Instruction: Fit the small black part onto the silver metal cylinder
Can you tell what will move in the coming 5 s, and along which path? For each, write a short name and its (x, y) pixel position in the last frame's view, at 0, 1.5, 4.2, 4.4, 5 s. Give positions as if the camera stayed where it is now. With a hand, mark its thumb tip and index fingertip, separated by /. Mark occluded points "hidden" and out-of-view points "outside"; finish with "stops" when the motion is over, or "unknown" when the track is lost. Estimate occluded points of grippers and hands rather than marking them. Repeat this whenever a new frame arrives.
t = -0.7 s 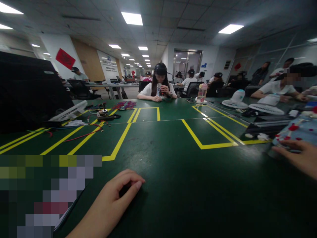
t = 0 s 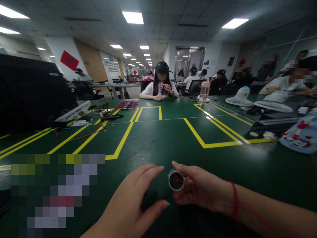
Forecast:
silver metal cylinder: (176, 180) (183, 172) (283, 155) (283, 155) (184, 187)
left hand: (160, 197)/(163, 171) (175, 180)/(177, 179) (143, 183)/(148, 184) stops
right hand: (174, 163)/(169, 179) (182, 185)/(179, 166) unknown

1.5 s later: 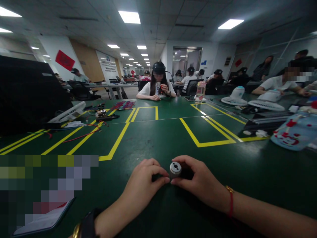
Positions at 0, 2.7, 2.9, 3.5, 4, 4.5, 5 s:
silver metal cylinder: (175, 171) (271, 152) (271, 152) (174, 185) (170, 178) (170, 173) (173, 172)
left hand: (168, 179)/(171, 178) (136, 183)/(141, 184) (136, 183)/(141, 184) (135, 182)/(140, 183) (138, 185)/(143, 186) (168, 169)/(173, 170) (165, 180)/(168, 180)

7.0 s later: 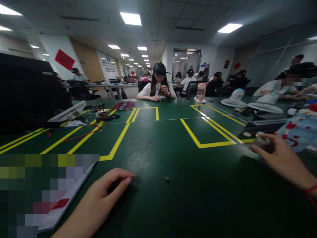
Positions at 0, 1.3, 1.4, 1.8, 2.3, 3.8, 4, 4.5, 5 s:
silver metal cylinder: (261, 143) (264, 150) (264, 150) (264, 150) (264, 150) (175, 170) (176, 171) (191, 163) (273, 148)
small black part: (167, 179) hidden hidden hidden hidden (175, 166) (173, 169) (170, 177) (170, 177)
left hand: (132, 178)/(136, 178) (135, 183)/(139, 182) (135, 183)/(138, 184) (134, 185)/(137, 186) (135, 184)/(138, 184) (173, 170)/(178, 167) (173, 161)/(176, 164) (167, 180)/(170, 172) (136, 176)/(138, 167)

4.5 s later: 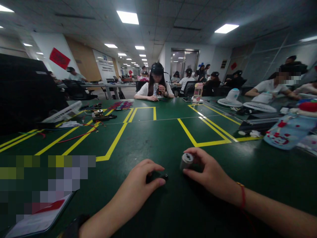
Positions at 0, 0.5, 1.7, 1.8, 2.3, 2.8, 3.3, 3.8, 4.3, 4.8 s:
silver metal cylinder: (186, 162) (266, 146) (262, 147) (262, 147) (262, 147) (261, 147) (181, 175) (169, 179) (165, 170) (169, 169)
small black part: (166, 177) (166, 177) hidden hidden hidden hidden hidden hidden (165, 167) (165, 173)
left hand: (163, 179)/(166, 171) (132, 176)/(134, 167) (132, 177)/(134, 171) (131, 177)/(134, 171) (131, 177)/(134, 171) (131, 178)/(134, 172) (131, 179)/(134, 173) (131, 181)/(134, 175) (161, 172)/(167, 166) (162, 177)/(164, 178)
right hand: (186, 171)/(184, 154) (258, 146)/(267, 142) unknown

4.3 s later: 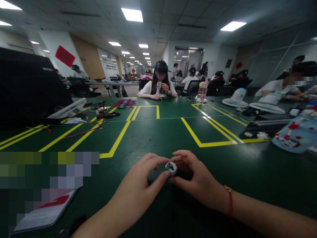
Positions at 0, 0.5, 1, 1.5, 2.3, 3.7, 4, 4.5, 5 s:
silver metal cylinder: (171, 170) (175, 169) (250, 146) (270, 149) (270, 149) (180, 180) (173, 186) (173, 169) (177, 167)
small black part: (170, 167) (169, 172) (169, 177) stops
left hand: (166, 171)/(173, 165) (167, 177)/(169, 178) (136, 177)/(140, 176) (134, 178)/(138, 182) (135, 179)/(138, 186) (149, 190)/(155, 171) (164, 193)/(174, 177) (159, 181)/(169, 173) (170, 163)/(172, 164)
right hand: (174, 182)/(172, 156) (175, 181)/(172, 161) (243, 148)/(246, 138) (213, 162)/(210, 149) unknown

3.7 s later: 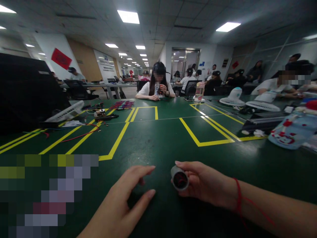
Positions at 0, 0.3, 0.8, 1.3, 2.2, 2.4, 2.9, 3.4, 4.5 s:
silver metal cylinder: (179, 178) (172, 184) (172, 169) (176, 166) (269, 147) (266, 146) (266, 146) (266, 146) (238, 149)
left hand: (149, 190)/(155, 171) (164, 192)/(174, 176) (159, 180)/(169, 172) (169, 163)/(172, 164) (137, 178)/(141, 177) (137, 178)/(142, 178) (137, 180)/(142, 184) (137, 181)/(142, 184) (141, 182)/(146, 185)
right hand: (177, 162)/(175, 171) (170, 166)/(166, 179) (175, 179)/(171, 164) (176, 179)/(174, 157) (263, 147)/(269, 141) (253, 145)/(264, 133) (180, 167)/(180, 166) (275, 140)/(280, 141) (241, 148)/(252, 139)

